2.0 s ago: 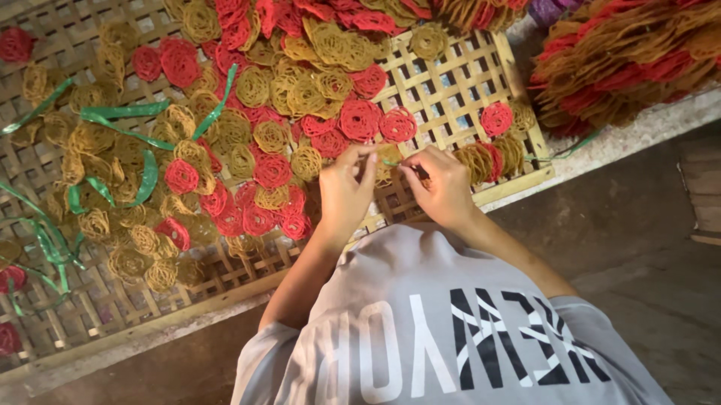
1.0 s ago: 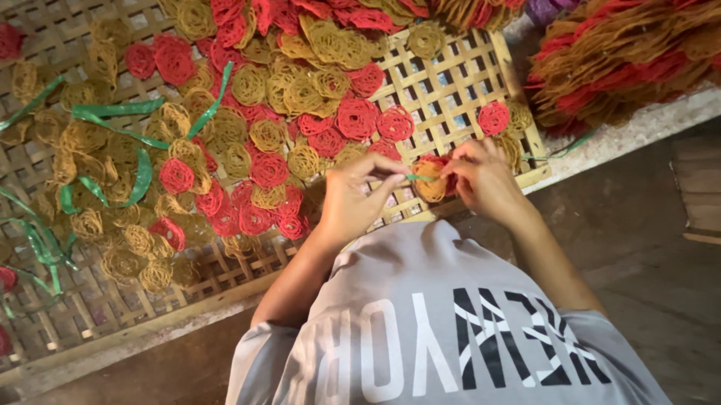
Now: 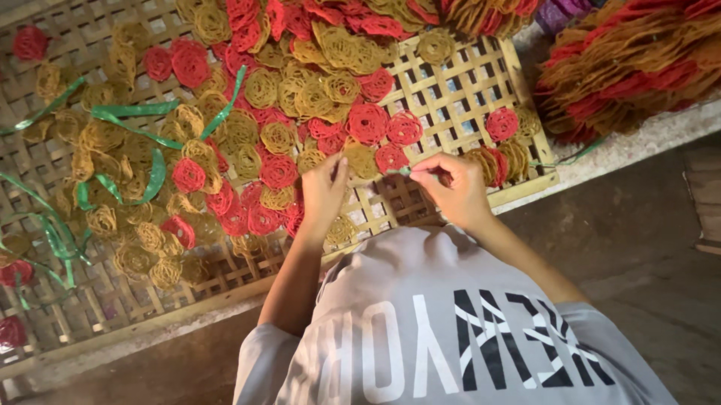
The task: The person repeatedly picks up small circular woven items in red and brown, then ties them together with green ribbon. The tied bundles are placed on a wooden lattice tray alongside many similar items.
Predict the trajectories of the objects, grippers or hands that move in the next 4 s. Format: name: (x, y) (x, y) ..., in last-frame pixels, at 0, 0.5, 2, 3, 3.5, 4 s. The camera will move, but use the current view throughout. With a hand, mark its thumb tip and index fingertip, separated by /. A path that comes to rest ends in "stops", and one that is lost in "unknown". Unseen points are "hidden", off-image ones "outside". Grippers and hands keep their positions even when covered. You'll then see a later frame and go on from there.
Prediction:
brown woven disc: (356, 161) (384, 173) (389, 174) (411, 182) (435, 191) (435, 189)
left hand: (346, 159)/(347, 151) (370, 173)/(376, 160) (380, 174)/(384, 161) (399, 172)/(402, 166) (407, 175)/(405, 171) (325, 166)/(308, 138)
right hand: (415, 173)/(415, 171) (411, 174)/(415, 170) (402, 180)/(406, 174) (424, 177)/(421, 168) (454, 187)/(441, 168) (448, 169)/(445, 167)

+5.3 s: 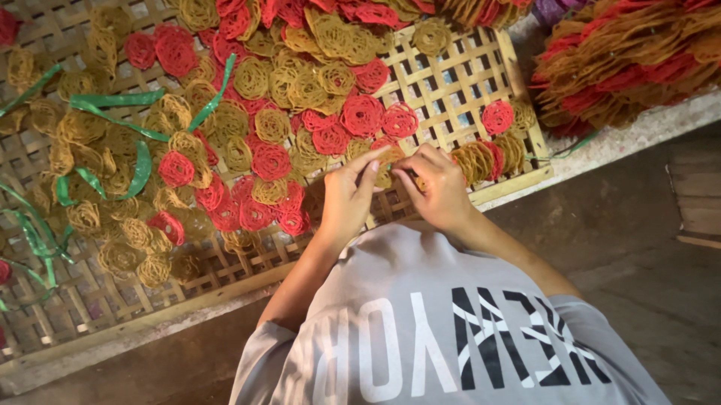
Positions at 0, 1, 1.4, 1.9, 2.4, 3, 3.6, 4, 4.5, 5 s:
brown woven disc: (385, 166) (385, 168) (386, 168) (390, 173) (408, 179) (412, 182) (422, 198) (422, 200) (423, 184) (432, 190)
left hand: (378, 162)/(387, 145) (380, 162)/(387, 144) (382, 163)/(389, 145) (384, 174)/(397, 153) (392, 171)/(400, 161) (400, 184)/(408, 173) (408, 197)/(416, 185) (411, 198)/(415, 190) (398, 181)/(400, 177) (318, 113)/(333, 84)
right hand: (396, 173)/(398, 168) (401, 169)/(401, 163) (402, 169)/(402, 163) (402, 167)/(404, 149) (429, 173)/(423, 163) (425, 175)/(426, 166) (427, 186)/(429, 178) (428, 189)/(430, 181) (452, 175)/(440, 165) (421, 167)/(414, 163)

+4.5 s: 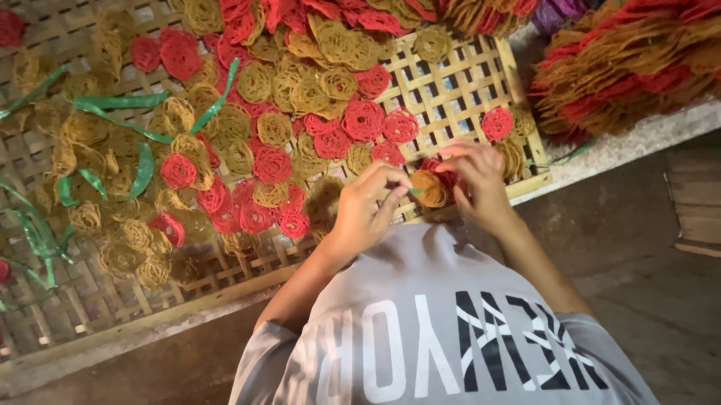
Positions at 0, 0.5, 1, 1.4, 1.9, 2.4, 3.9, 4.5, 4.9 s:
red and brown discs strung on green ribbon: (469, 171) (489, 171) (481, 172) stops
brown woven disc: (309, 96) (319, 94) (347, 137) (366, 141) (390, 151) (394, 156) (426, 194) (426, 197) (428, 200)
left hand: (403, 186)/(405, 181) (324, 118)/(339, 90) (344, 139)/(337, 123) (344, 147)/(356, 136) (376, 159)/(385, 150) (376, 172)/(388, 154) (411, 193)/(420, 175) (411, 184)/(409, 181) (415, 179)/(413, 174)
right hand: (456, 180)/(444, 170) (425, 172)/(419, 168) (406, 165)/(407, 161) (397, 159)/(397, 154) (398, 157)/(403, 153) (399, 157)/(407, 145) (440, 188)/(438, 184) (438, 190)/(435, 187) (443, 188)/(434, 170)

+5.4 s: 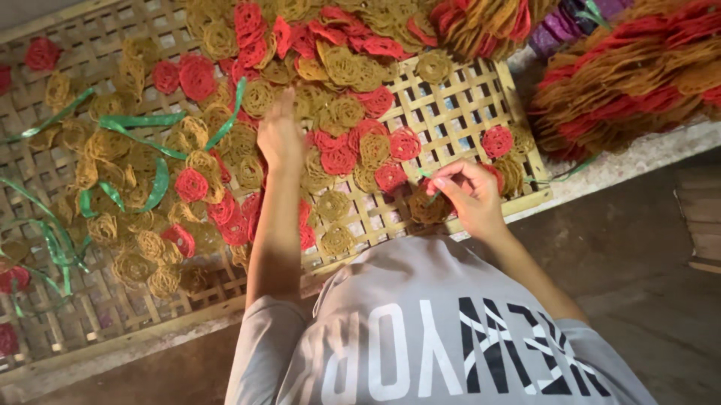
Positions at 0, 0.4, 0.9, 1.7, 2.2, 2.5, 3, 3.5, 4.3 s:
brown woven disc: (291, 107) (371, 171) (390, 177) (417, 211) (418, 209) (417, 213) hidden hidden hidden
brown woven disc: (258, 98) (258, 98) (258, 98) (258, 98) (248, 97) (306, 118) (385, 175) (389, 179) (398, 205)
left hand: (294, 118)/(285, 86) (356, 171)/(369, 155) (385, 189)/(395, 173) (407, 190)/(406, 180) (262, 113)/(249, 83) (287, 126)/(295, 120) (373, 176)/(383, 159) (378, 184)/(392, 163) (394, 196)/(399, 186)
right hand: (439, 182)/(438, 180) (405, 183)/(407, 180) (397, 186)/(400, 179) (427, 198)/(424, 182) (429, 187)/(427, 185) (419, 187)/(419, 187) (400, 184)/(404, 183) (400, 186)/(401, 176) (414, 197)/(414, 186)

